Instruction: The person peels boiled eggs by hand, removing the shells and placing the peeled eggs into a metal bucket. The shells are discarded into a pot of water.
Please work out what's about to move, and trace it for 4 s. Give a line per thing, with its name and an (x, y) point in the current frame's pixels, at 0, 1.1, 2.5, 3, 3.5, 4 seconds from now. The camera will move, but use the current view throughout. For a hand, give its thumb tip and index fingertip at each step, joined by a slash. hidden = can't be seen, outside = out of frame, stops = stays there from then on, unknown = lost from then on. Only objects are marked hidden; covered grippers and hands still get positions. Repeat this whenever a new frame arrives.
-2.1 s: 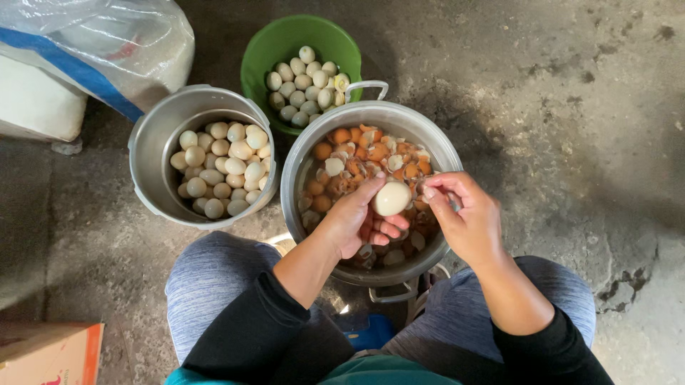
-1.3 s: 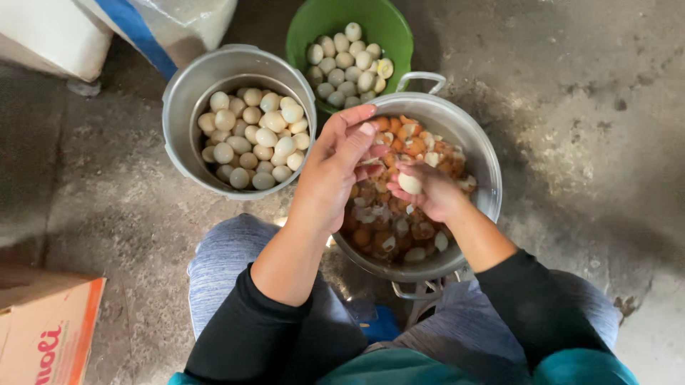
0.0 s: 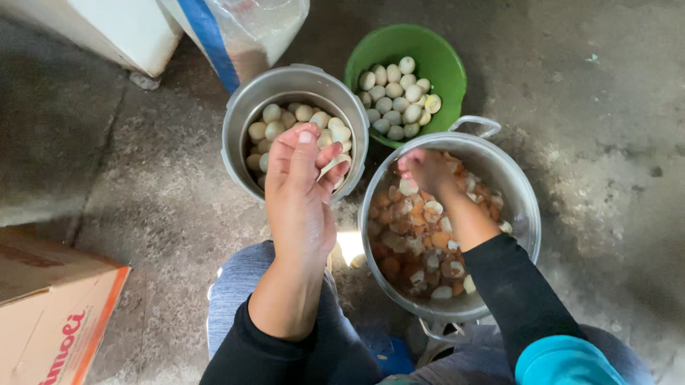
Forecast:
left hand: (302, 138)/(308, 131) (363, 150)/(369, 141) (486, 262)/(499, 235) (495, 272)/(506, 243) (500, 268)/(501, 236) (497, 270)/(500, 240)
right hand: (405, 158)/(401, 163) (391, 254)/(399, 244) (498, 285)/(531, 257) (502, 281)/(527, 265) (505, 281)/(533, 264) (500, 282)/(525, 273)

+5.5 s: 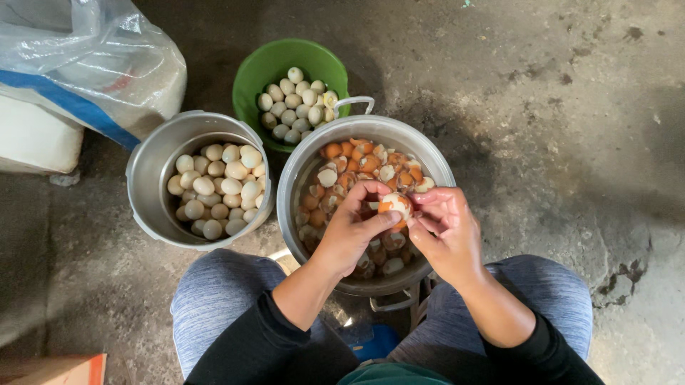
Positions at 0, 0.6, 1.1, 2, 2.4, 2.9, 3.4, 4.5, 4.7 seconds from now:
boiled egg: (394, 210) (403, 211) (396, 210) (389, 217) (383, 214) (373, 195) (406, 204) (362, 194) (334, 192)
left hand: (395, 214)/(389, 194) (378, 205)/(382, 191) (382, 203)/(391, 195) (390, 203)/(391, 198) (368, 190)/(395, 202) (356, 181)/(391, 196) (378, 214)/(372, 197) (223, 169)/(236, 151) (227, 170)/(241, 153)
right hand: (409, 222)/(426, 197) (422, 214)/(426, 194) (412, 213)/(418, 185) (396, 237)/(393, 193) (407, 229)/(405, 190) (425, 214)/(428, 177) (423, 180)/(399, 187) (349, 207)/(351, 199) (331, 194)/(333, 186)

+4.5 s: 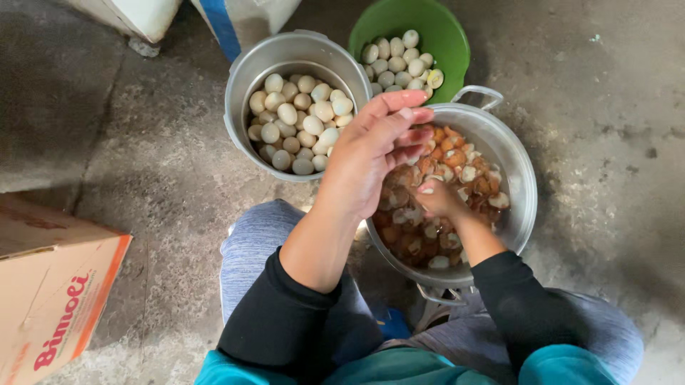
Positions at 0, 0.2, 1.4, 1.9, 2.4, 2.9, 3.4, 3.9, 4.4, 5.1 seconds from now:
boiled egg: (430, 186) (409, 173) hidden hidden hidden hidden hidden hidden hidden hidden
boiled egg: hidden hidden hidden hidden (441, 221) (503, 223) (514, 225) (508, 223) (505, 220) (500, 214)
left hand: (404, 117)/(417, 103) (410, 120)/(421, 107) (498, 209)/(504, 198) (485, 188)/(491, 181) (474, 190)/(481, 174) (497, 249)/(526, 206) (506, 241)/(541, 203) (508, 246)/(527, 199) (503, 242)/(530, 196) (513, 235)/(514, 196)
right hand: (413, 193)/(414, 186) (406, 174)/(408, 167) (404, 245)/(406, 235) (405, 257)/(407, 239) (430, 236)/(445, 212) (511, 231)/(529, 210) (513, 235)/(524, 209) (528, 228)/(528, 203) (509, 234)/(514, 205) (514, 230)/(512, 203)

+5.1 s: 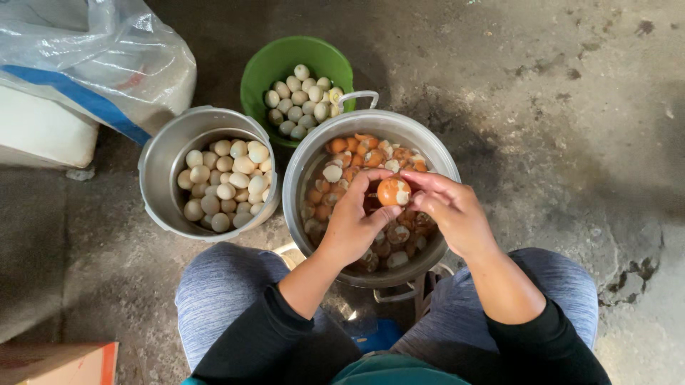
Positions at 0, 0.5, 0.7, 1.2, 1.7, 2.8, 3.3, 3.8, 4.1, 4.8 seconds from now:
left hand: (402, 207)/(391, 173) (400, 206)/(394, 175) (398, 206)/(394, 177) (399, 202)/(393, 176) (391, 193)/(397, 175) (403, 225)/(396, 181) (403, 222)/(403, 178) (394, 210)/(392, 177) (399, 214)/(395, 182) (400, 217)/(403, 186)
right hand: (417, 200)/(408, 177) (408, 205)/(413, 179) (414, 197)/(413, 178) (410, 207)/(407, 180) (428, 192)/(416, 178) (402, 214)/(405, 183) (426, 205)/(422, 182) (446, 198)/(446, 174) (413, 207)/(418, 177) (413, 207)/(415, 183)

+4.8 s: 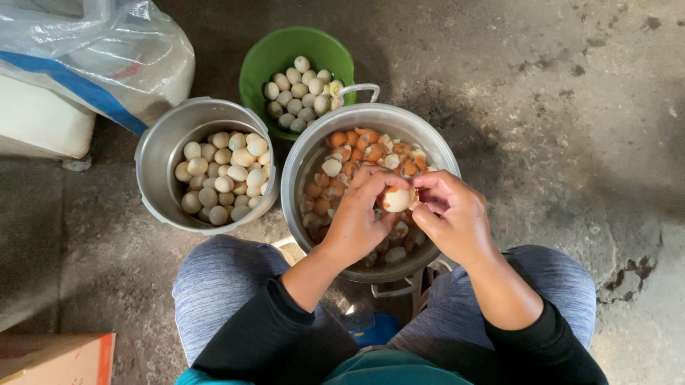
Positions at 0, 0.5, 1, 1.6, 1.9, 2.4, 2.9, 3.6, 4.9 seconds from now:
boiled egg: (397, 198) (393, 192) (399, 201) (392, 197) (391, 184) (355, 187) (330, 188) hidden (207, 146)
left hand: (400, 215)/(404, 184) (394, 203)/(398, 167) (400, 217)/(407, 183) (374, 190)/(400, 173) (375, 178)/(388, 164) (283, 160)/(293, 143) (218, 156)/(222, 139) (120, 170)/(117, 157) (354, 203)/(362, 182)
right hand: (414, 206)/(416, 181) (439, 186)/(431, 176) (414, 195)/(415, 183) (457, 173)/(455, 167) (435, 164)/(409, 165) (335, 227)/(329, 207) (342, 168)/(336, 185) (335, 202)/(328, 189) (367, 223)/(363, 184)

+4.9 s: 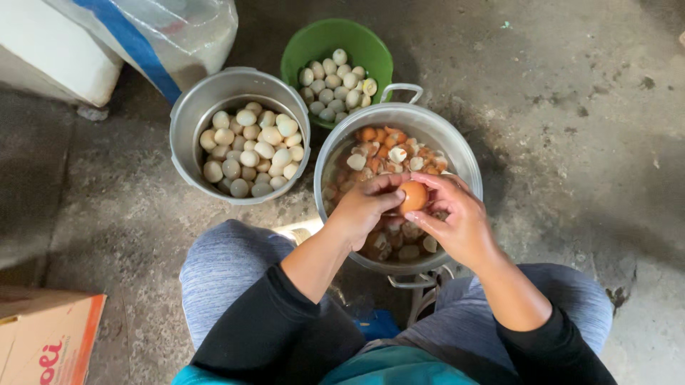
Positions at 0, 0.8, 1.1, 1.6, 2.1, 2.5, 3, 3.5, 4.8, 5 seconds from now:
boiled egg: (411, 197) (430, 203) (435, 202) (433, 193) (433, 194) (434, 195) (433, 182) (437, 189) (422, 185) (418, 184)
left hand: (399, 195)/(406, 177) (432, 226)/(437, 181) (437, 226)/(440, 179) (441, 218)/(439, 172) (443, 215)/(440, 174) (440, 215)/(443, 176) (439, 203)/(435, 167) (438, 203)/(438, 172) (429, 204)/(426, 167) (425, 192)/(419, 164)
right hand: (412, 217)/(417, 178) (437, 214)/(444, 187) (463, 189)/(463, 175) (440, 207)/(445, 180) (447, 208)/(445, 181) (448, 205)/(440, 182) (444, 205)/(447, 173) (449, 210)/(448, 175) (464, 194)/(468, 167) (452, 189)/(445, 181)

